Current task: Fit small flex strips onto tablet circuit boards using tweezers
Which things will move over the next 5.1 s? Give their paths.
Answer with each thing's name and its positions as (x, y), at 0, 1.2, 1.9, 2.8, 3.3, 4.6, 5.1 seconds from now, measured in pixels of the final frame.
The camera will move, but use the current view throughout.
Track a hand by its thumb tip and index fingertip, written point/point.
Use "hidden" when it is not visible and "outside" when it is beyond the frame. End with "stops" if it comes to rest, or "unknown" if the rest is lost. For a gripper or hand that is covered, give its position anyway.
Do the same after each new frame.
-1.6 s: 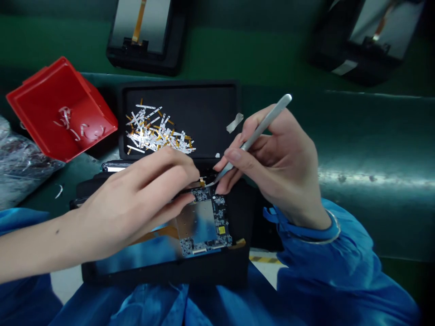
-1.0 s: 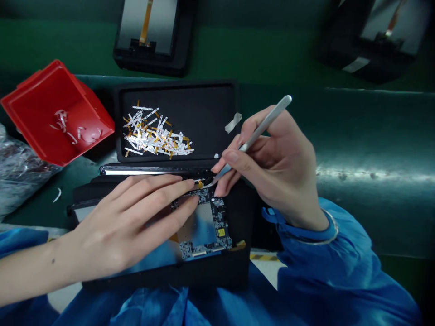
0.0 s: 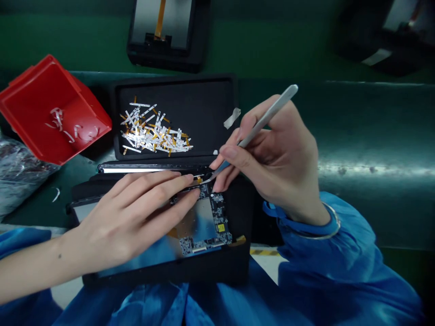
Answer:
metal tweezers: (254, 132) (254, 128) hidden (267, 276) (255, 289) hidden hidden
tablet assembly on black foam tray: (163, 230) (162, 230) (156, 236) (147, 237) (147, 232) (147, 222) (141, 233)
left hand: (171, 212)/(193, 196) (172, 210)/(196, 195) (168, 208)/(201, 198) (209, 252)/(208, 249) (203, 248)/(205, 246) (185, 220)/(209, 239) (194, 234)/(211, 239)
right hand: (219, 149)/(248, 138) (209, 158)/(244, 136) unknown

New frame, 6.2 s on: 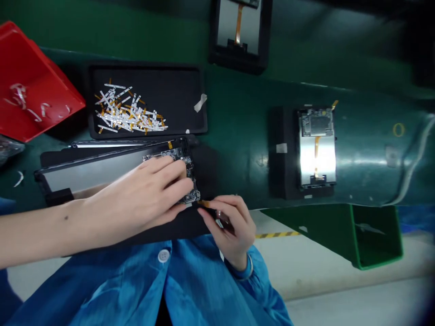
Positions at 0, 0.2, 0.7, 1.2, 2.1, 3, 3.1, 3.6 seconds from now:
metal tweezers: (222, 220) (215, 222) (200, 228) (198, 231) (196, 237) (200, 226) (204, 225) (199, 221)
left hand: (185, 200)/(180, 196) (178, 203)/(179, 197) (177, 203)/(179, 194) (173, 200)/(178, 195) (171, 199)/(179, 198) (175, 202)/(180, 203) stops
right hand: (204, 210)/(204, 206) (202, 209)/(197, 206) (200, 215)/(193, 212) (199, 218)/(193, 212) (201, 217)/(190, 210) (198, 209)/(190, 207) (199, 206)/(193, 208) (196, 206)/(191, 207)

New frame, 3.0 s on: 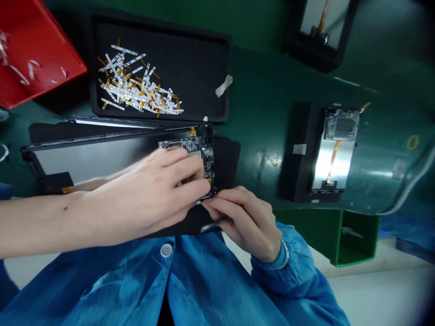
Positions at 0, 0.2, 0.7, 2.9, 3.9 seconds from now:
tablet assembly on black foam tray: (128, 181) (128, 181) (126, 179) outside hidden
tablet assembly on black foam tray: (324, 16) (324, 16) (324, 16) (192, 114) (132, 172)
right hand: (213, 206)/(205, 203) (214, 203)/(208, 205) (211, 203)/(207, 204) outside (208, 80)/(209, 81)

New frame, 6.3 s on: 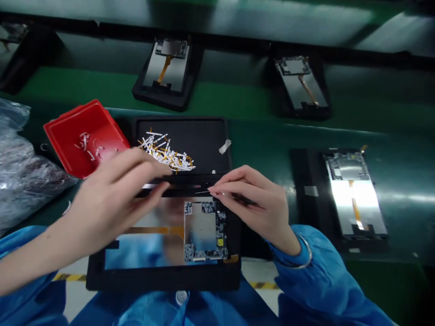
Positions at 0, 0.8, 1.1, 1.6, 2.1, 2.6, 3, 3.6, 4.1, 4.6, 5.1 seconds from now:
metal tweezers: (235, 196) (291, 183) (250, 168) (254, 165) (253, 166) (256, 168) (260, 171) (271, 281) (261, 281) (264, 308) (232, 297)
tablet assembly on black foam tray: (167, 237) (170, 234) (170, 237) (169, 237) (170, 236) (169, 236) (167, 236) (159, 222) (154, 220) (152, 224) (150, 218)
small white and orange flex strip: (203, 191) (211, 196) stops
left hand: (157, 178)/(164, 170) (192, 208)/(211, 197) (190, 216)/(209, 203) (189, 216)/(212, 211) (189, 216)/(208, 203) (190, 219)/(208, 209) (189, 218)/(209, 213) (221, 267)/(213, 256) (226, 252)/(214, 250) (205, 259)/(201, 255) (212, 267)/(205, 258)
right hand: (218, 192)/(209, 195) (295, 168)/(260, 190) (232, 174)/(242, 174) (232, 174)/(247, 172) (233, 173)/(249, 171) (230, 178)/(249, 174) (234, 181)/(250, 177) (240, 269)/(250, 268) (232, 264)/(247, 260) (239, 281)/(243, 273) (232, 273)/(222, 271)

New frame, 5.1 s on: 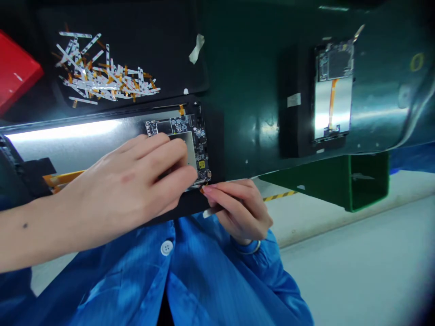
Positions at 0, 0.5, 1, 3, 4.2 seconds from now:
metal tweezers: (215, 210) (211, 211) (202, 209) hidden hidden
tablet assembly on black foam tray: (112, 168) (120, 165) (122, 163) outside hidden
tablet assembly on black foam tray: hidden hidden hidden (119, 155) (126, 180)
left hand: (186, 187)/(181, 184) (183, 183)/(182, 181) (185, 182)/(182, 182) (12, 38)/(39, 55) (95, 108)/(93, 114)
right hand: (213, 193)/(202, 192) (210, 192)/(205, 207) (207, 190)/(205, 208) outside (85, 49)/(75, 32)

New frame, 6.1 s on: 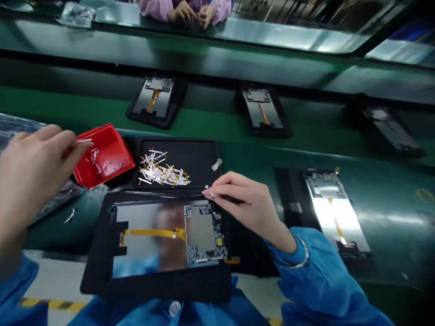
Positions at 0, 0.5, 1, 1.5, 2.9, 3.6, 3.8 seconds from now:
metal tweezers: (228, 197) (213, 200) (251, 173) (235, 172) (239, 174) (262, 270) (252, 271)
tablet assembly on black foam tray: (162, 244) (163, 245) (164, 245) (163, 248) (164, 249) (158, 238) (156, 234)
small white and orange flex strip: (199, 195) (195, 197) (202, 199) (209, 202) (209, 199) (206, 198) (206, 198)
left hand: (86, 146)/(73, 159) (180, 194)/(193, 191) (186, 212)/(205, 199) (190, 215)/(205, 211) (187, 213)/(207, 207) (215, 262)/(208, 246) (220, 259)/(211, 252)
right hand: (211, 195)/(207, 199) (212, 196)/(203, 201) (237, 178)/(226, 180) (224, 177)/(233, 175) (225, 174)/(236, 175) (236, 270)/(247, 270) (230, 262)/(236, 268)

